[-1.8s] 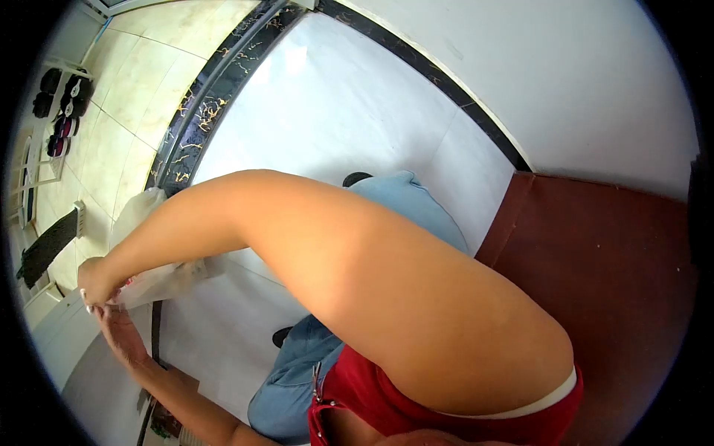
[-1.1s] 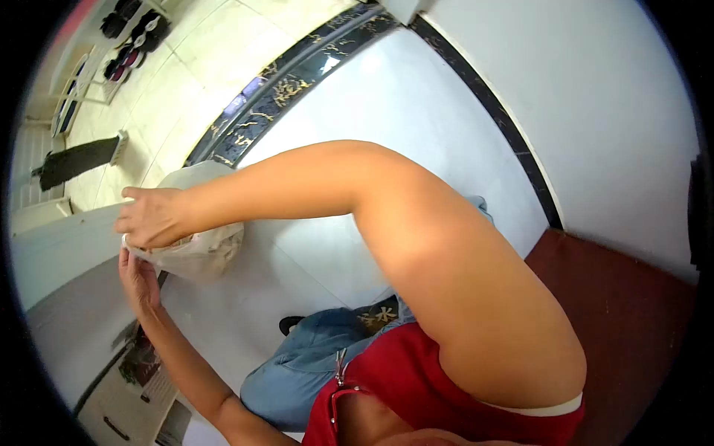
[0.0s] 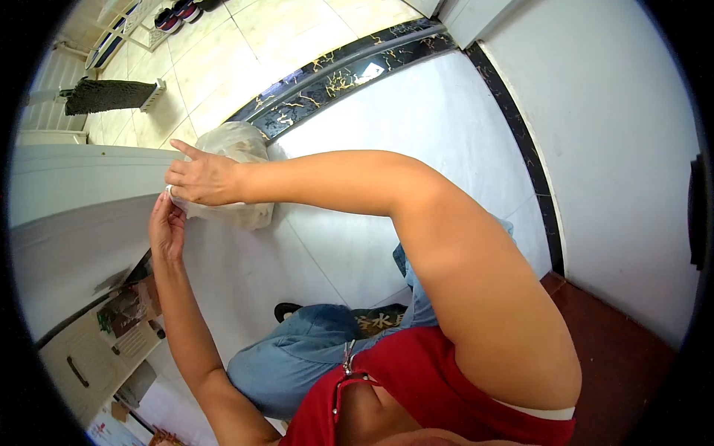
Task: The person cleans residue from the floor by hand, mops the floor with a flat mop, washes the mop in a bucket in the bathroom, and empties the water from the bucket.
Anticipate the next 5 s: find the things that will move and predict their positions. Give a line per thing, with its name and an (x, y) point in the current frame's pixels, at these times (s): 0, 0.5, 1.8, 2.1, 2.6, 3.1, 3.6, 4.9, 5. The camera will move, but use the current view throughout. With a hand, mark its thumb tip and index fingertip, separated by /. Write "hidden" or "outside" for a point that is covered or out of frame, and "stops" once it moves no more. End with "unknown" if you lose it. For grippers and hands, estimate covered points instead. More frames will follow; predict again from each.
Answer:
translucent plastic trash bag: (236, 151) (235, 201) (263, 187) (258, 188) (240, 202) (234, 215) (175, 377) (186, 382) (186, 382)
left hand: (165, 194)/(171, 187) (156, 215)/(158, 215) (157, 181)/(158, 163) (203, 186)/(208, 175) (184, 201)/(190, 195) (168, 299)/(174, 298) (171, 401)/(173, 399) (232, 336)/(218, 322) (227, 336)/(214, 325)
right hand: (186, 190)/(180, 187) (212, 205)/(210, 201) (186, 191)/(198, 183) (195, 190)/(199, 187) (187, 193)/(183, 191) (217, 245)/(206, 233) (236, 212)/(229, 204) (248, 123)/(250, 113) (237, 116)/(241, 108)

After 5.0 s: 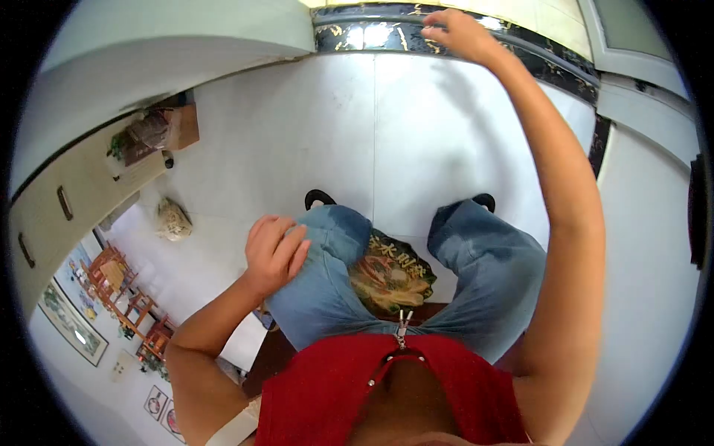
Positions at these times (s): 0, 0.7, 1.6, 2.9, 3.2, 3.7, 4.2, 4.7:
left hand: (306, 241)/(301, 227) (328, 433)/(298, 396) unknown
right hand: (424, 32)/(427, 22) (614, 344)/(620, 325) unknown

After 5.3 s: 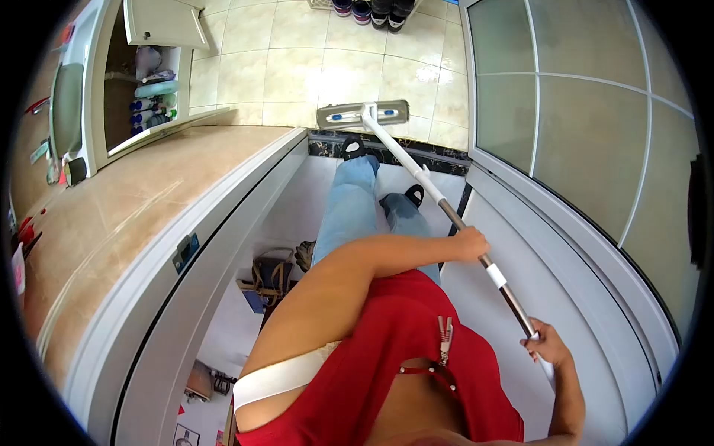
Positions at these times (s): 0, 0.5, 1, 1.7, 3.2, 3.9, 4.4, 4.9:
flat mop with white and metal handle: (437, 197) (317, 117) (364, 163) (476, 279) (305, 314) (369, 327) (332, 323) (345, 316)
left hand: (475, 259)/(473, 253) (302, 106)/(309, 97) (350, 146)/(347, 137) (472, 276)/(475, 274) (318, 292)/(314, 293) (397, 326)/(395, 324) (335, 303)/(337, 301) (353, 303)/(355, 301)
right hand: (523, 345)/(521, 323) (347, 178)/(351, 151) (423, 257)/(417, 222) (479, 380)/(490, 355) (369, 380)/(359, 355) (429, 416)/(428, 392) (387, 381)/(377, 359) (403, 376)/(397, 355)

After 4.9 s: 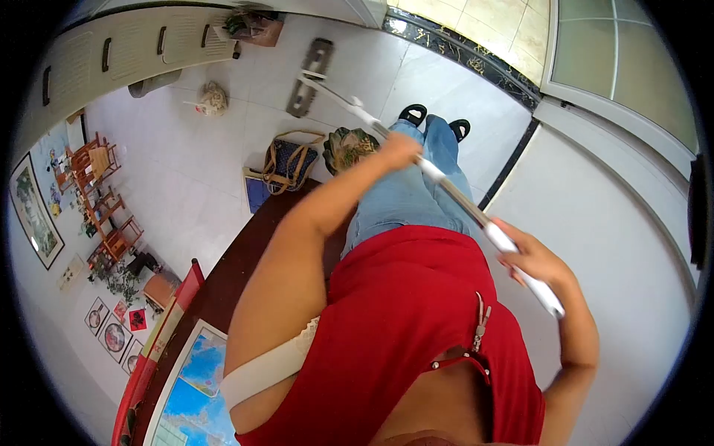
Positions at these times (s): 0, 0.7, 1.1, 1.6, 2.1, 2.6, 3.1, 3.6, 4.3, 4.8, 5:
flat mop with white and metal handle: (407, 153) (314, 126) (406, 132) (446, 146) (429, 139) (547, 203) (557, 205) (535, 199) (465, 259) (461, 288) (475, 295)
left hand: (411, 162)/(414, 159) (303, 127)/(302, 116) (401, 139)/(404, 138) (423, 141)/(430, 139) (405, 135)/(405, 135) (527, 207)/(526, 202) (534, 218)/(534, 216) (510, 219)/(514, 220) (431, 275)/(436, 283) (431, 284)/(435, 285) (451, 283)/(456, 286)
right hand: (501, 259)/(492, 220) (357, 155)/(345, 143) (511, 224)/(493, 191) (532, 249)/(521, 213) (503, 229)/(493, 200) (604, 315)/(599, 288) (606, 346)/(607, 312) (528, 400)/(569, 337) (363, 417)/(400, 409) (418, 409)/(448, 389) (429, 417)/(461, 396)

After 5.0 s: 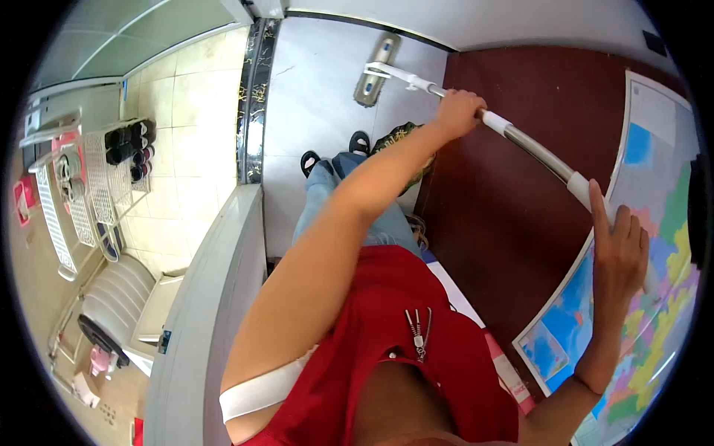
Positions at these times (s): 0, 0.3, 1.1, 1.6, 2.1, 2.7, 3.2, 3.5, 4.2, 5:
flat mop with white and metal handle: (480, 114) (460, 95) (382, 125) (398, 157) (426, 124) (359, 162) (384, 155) (382, 91) (386, 181) (430, 100)
left hand: (478, 118)/(482, 112) (436, 89)/(443, 81) (368, 115)/(368, 111) (391, 146)/(395, 138) (434, 116)/(433, 112) (362, 139)/(364, 132) (378, 138)/(384, 130) (380, 75)/(384, 69) (375, 161)/(376, 155) (425, 90)/(427, 85)
right hand: (615, 223)/(598, 182) (611, 191)/(587, 154) (583, 133)/(535, 109) (579, 194)/(550, 171) (625, 217)/(601, 192) (566, 198)/(511, 169) (565, 208)/(536, 182) (567, 170)/(530, 137) (548, 225)/(524, 199) (600, 182)/(585, 153)

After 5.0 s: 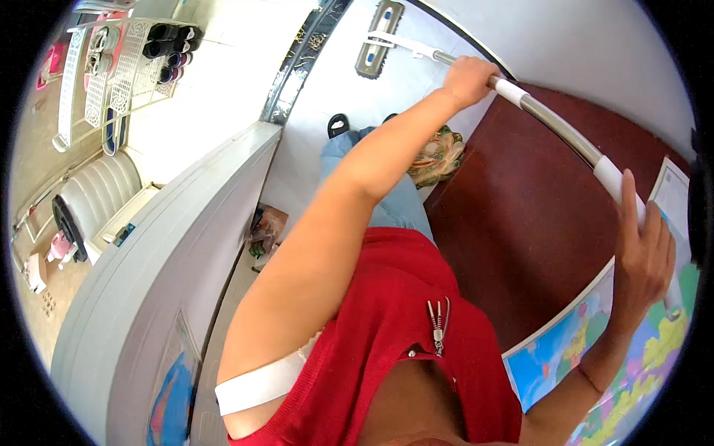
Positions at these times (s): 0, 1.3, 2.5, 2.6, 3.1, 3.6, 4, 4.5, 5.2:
flat mop with white and metal handle: (500, 86) (520, 104) (423, 39) (425, 33) (476, 65) (489, 61) (496, 56) (501, 62) (503, 69)
left hand: (491, 84)/(494, 80) (511, 111)/(515, 107) (456, 54)/(459, 35) (457, 45)/(455, 22) (308, 92)/(308, 89) (303, 93)/(301, 91) (302, 99)/(301, 99) (304, 89)/(303, 85) (309, 115)/(308, 116)
right hand: (634, 215)/(632, 176) (634, 243)/(630, 207) (535, 78)/(520, 43) (532, 65)/(517, 30) (577, 109)/(577, 92) (597, 126)/(602, 113) (597, 124)/(603, 111) (602, 135)/(606, 119) (592, 132)/(594, 115)

